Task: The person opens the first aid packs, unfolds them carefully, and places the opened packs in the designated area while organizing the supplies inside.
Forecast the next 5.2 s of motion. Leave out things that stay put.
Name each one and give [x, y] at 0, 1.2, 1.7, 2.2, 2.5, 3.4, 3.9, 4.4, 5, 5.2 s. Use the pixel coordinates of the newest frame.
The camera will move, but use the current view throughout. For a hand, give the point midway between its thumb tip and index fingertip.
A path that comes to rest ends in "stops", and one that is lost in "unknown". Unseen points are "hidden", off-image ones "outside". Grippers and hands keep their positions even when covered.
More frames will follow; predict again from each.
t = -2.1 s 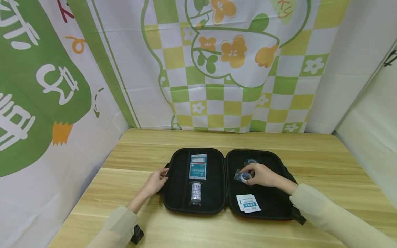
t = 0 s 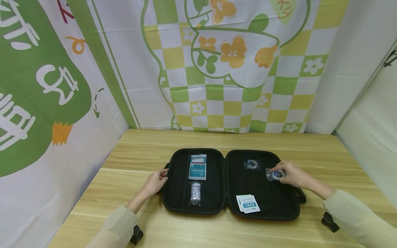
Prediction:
blue tape roll in clear wrapper: [278, 174] [272, 175] [269, 177] [268, 178] [265, 178] [254, 176] stops
right hand: [277, 175] [272, 176] [269, 177] [271, 178] [269, 177] [262, 176] [265, 176] [268, 173] [264, 176] [261, 179]

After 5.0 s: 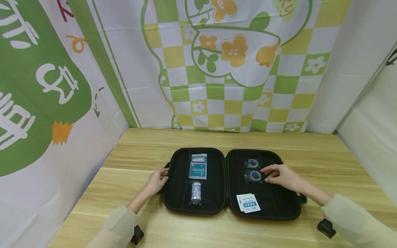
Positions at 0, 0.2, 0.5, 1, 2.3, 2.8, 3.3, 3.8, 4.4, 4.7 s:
white and teal alcohol wipe packet: [249, 203] [249, 203] [249, 203] [249, 203] [250, 202] [253, 199] [254, 196] [257, 193] [267, 190] [269, 189]
white and teal alcohol wipe packet: [239, 203] [239, 203] [239, 203] [239, 203] [246, 207] [251, 207] [252, 202] stops
right hand: [265, 175] [262, 179] [258, 183] [251, 195] [250, 202] [252, 200] [253, 196] [257, 188] [267, 183] [271, 182]

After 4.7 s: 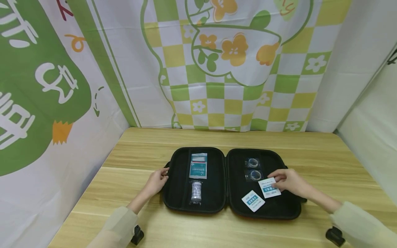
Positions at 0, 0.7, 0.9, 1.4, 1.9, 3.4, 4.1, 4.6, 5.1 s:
white and teal alcohol wipe packet: [269, 188] [279, 186] [280, 187] [274, 188] [265, 190] [256, 188] stops
right hand: [271, 181] [282, 179] [283, 180] [281, 182] [273, 184] [268, 183] [273, 179] [269, 177] [261, 182]

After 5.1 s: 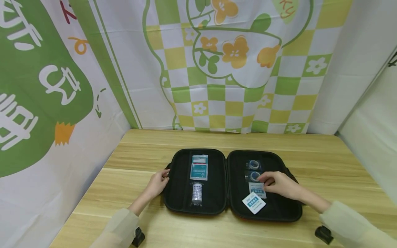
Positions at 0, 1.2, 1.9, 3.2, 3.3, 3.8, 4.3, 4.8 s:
white and teal alcohol wipe packet: [254, 203] [254, 203] [254, 202] [259, 196] [261, 195] [271, 192] [279, 191] [284, 195]
right hand: [261, 184] [254, 199] [254, 202] [262, 189] [264, 188] [275, 185] [283, 185] [288, 187]

